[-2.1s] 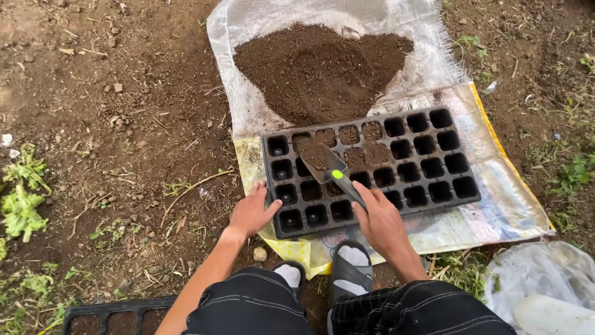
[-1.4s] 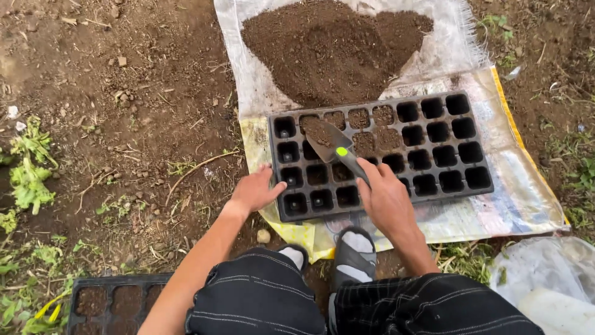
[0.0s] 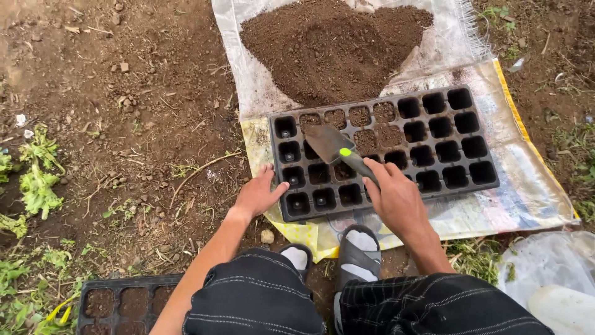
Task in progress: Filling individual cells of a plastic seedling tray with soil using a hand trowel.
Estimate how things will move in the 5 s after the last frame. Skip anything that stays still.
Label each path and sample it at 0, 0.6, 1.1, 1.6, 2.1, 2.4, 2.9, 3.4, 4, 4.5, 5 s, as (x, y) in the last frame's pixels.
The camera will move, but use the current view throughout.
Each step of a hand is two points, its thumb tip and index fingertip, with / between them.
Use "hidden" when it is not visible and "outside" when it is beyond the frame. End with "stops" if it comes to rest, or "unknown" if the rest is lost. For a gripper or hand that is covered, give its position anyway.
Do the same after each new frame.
grey hand trowel with green accents: (344, 152) (366, 115) (344, 87) (361, 116) (344, 159) (345, 160) (350, 166) (362, 180) (364, 187) (368, 183) (363, 189)
left hand: (291, 184)/(276, 175) (291, 184)/(276, 178) (290, 184)/(275, 180) (289, 183)/(275, 175) (289, 183)/(275, 179) (289, 184)/(275, 180) (288, 182)/(275, 172) (296, 113)/(300, 108) (301, 99)/(301, 111) (238, 100)/(242, 114) (301, 117)/(302, 120)
right hand: (366, 179)/(365, 162) (386, 145)/(386, 129) (351, 116)/(357, 101) (378, 155)/(382, 141) (367, 195)/(368, 179) (366, 197)/(367, 180) (372, 204)/(374, 188) (379, 221)/(382, 207) (382, 226)/(384, 213) (385, 226)/(389, 210) (381, 230)/(384, 215)

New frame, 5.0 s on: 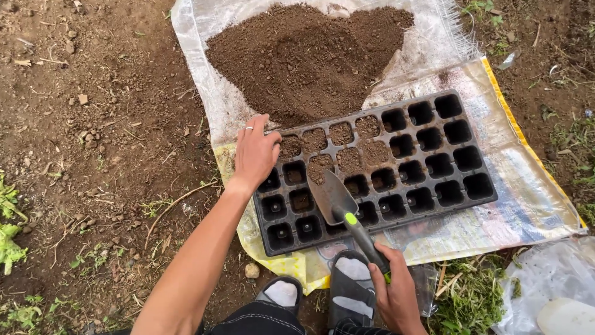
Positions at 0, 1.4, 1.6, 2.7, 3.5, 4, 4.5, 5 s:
grey hand trowel with green accents: (350, 218) (336, 221) (337, 220) (325, 193) (333, 182) (330, 178) (330, 190) (423, 143)
left hand: (276, 143)/(278, 146) (252, 157)/(251, 161) (249, 156)/(249, 160) (254, 204)/(241, 182) (262, 210)/(252, 206) (261, 208)/(251, 206) (259, 209)/(251, 207) (248, 223)/(251, 216)
right hand: (372, 265)/(375, 246) (359, 268)/(362, 245) (359, 268)/(363, 246) (352, 212)/(361, 198) (380, 208)/(383, 205) (367, 209)/(368, 197) (362, 225)/(363, 212) (422, 198)/(429, 168)

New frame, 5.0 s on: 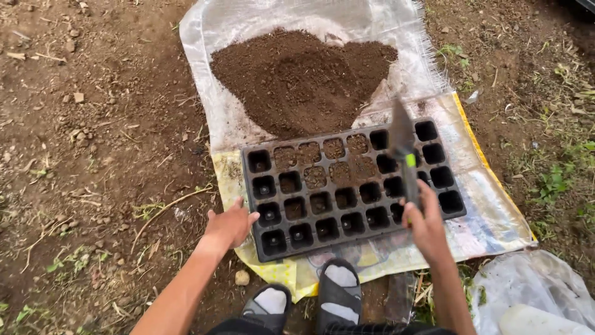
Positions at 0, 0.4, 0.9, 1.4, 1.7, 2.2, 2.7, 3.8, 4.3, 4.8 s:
grey hand trowel with green accents: (408, 158) (397, 104) (380, 101) (364, 90) (362, 91) (357, 102) (344, 156) (297, 197) (291, 191) (285, 188)
left hand: (245, 227)/(247, 221) (243, 223)/(243, 225) (246, 221)/(244, 223) (259, 215)/(245, 227) (260, 214)/(245, 228) (260, 213)/(246, 228) (256, 196)/(252, 200) (249, 173)/(243, 169) (250, 206)/(258, 213) (264, 199)/(265, 207)
right hand: (407, 206)/(412, 180) (403, 137)/(409, 116) (383, 132)/(389, 113) (367, 123)/(370, 105) (358, 123)/(365, 105) (357, 131)/(362, 116) (355, 199)/(357, 173) (321, 237)/(314, 208) (317, 229)/(312, 202) (318, 213)/(310, 189)

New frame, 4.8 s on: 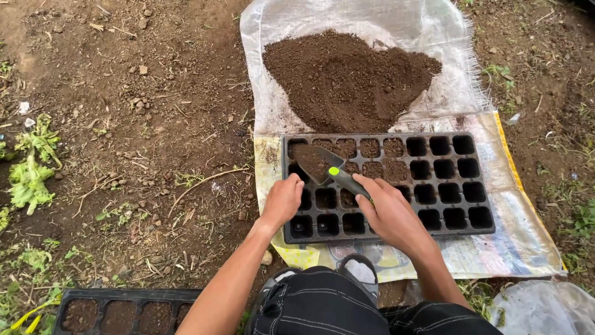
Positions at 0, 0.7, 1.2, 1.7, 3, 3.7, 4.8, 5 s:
grey hand trowel with green accents: (333, 170) (336, 171) (335, 164) (375, 155) (355, 182) (355, 201) (433, 161) (421, 143)
left hand: (301, 184)/(301, 193) (317, 206)/(320, 195) (325, 208)/(316, 213) (293, 196)/(287, 182) (300, 208)/(279, 192) (299, 211)/(279, 185) (300, 214)/(279, 187) (301, 215)/(279, 191)
right hand: (362, 197)/(355, 176) (372, 200)/(358, 181) (365, 196)/(357, 174) (402, 191)/(399, 173) (384, 220)/(382, 199) (383, 243)/(383, 220) (457, 201)/(454, 186) (438, 174)/(442, 164)

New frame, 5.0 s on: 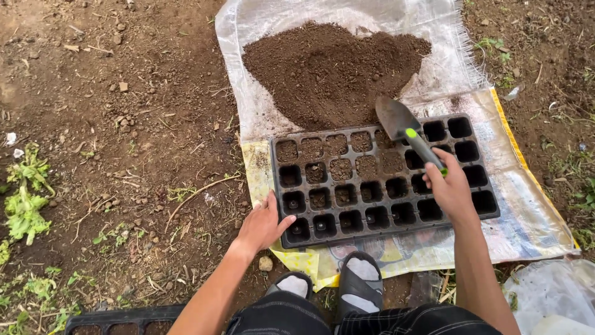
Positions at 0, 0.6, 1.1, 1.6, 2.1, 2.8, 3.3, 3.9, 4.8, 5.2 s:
grey hand trowel with green accents: (410, 132) (361, 96) (351, 86) (373, 107) (368, 201) (348, 215) (350, 219) (346, 221) (351, 226) (331, 215)
right hand: (430, 163)/(434, 152) (370, 124)/(376, 111) (355, 113)/(359, 104) (383, 143)/(383, 126) (387, 246)/(385, 222) (371, 255)/(370, 233) (374, 258)/(372, 235) (370, 263)/(371, 239) (380, 268)/(376, 245) (361, 250)/(356, 227)

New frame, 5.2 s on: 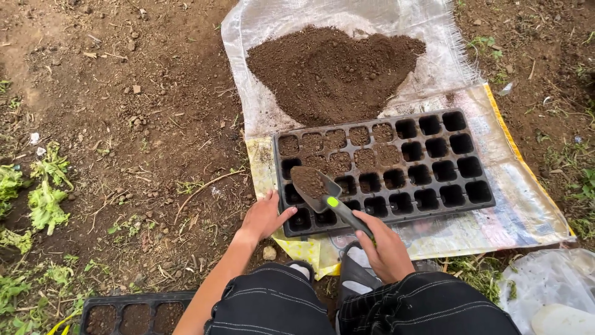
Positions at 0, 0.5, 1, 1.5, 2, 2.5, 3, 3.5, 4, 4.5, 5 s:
grey hand trowel with green accents: (331, 201) (321, 181) (339, 163) (335, 123) (337, 110) (353, 101) (357, 162) (338, 200) (330, 195) (335, 200) (325, 199)
right hand: (360, 233)/(355, 212) (346, 198)/(346, 185) (383, 169)/(389, 159) (360, 143)/(356, 134) (357, 131)/(357, 126) (364, 125)/(369, 113) (380, 196)/(378, 181) (368, 233)/(367, 209) (361, 222)/(360, 201) (366, 228)/(365, 209) (357, 225)/(353, 208)

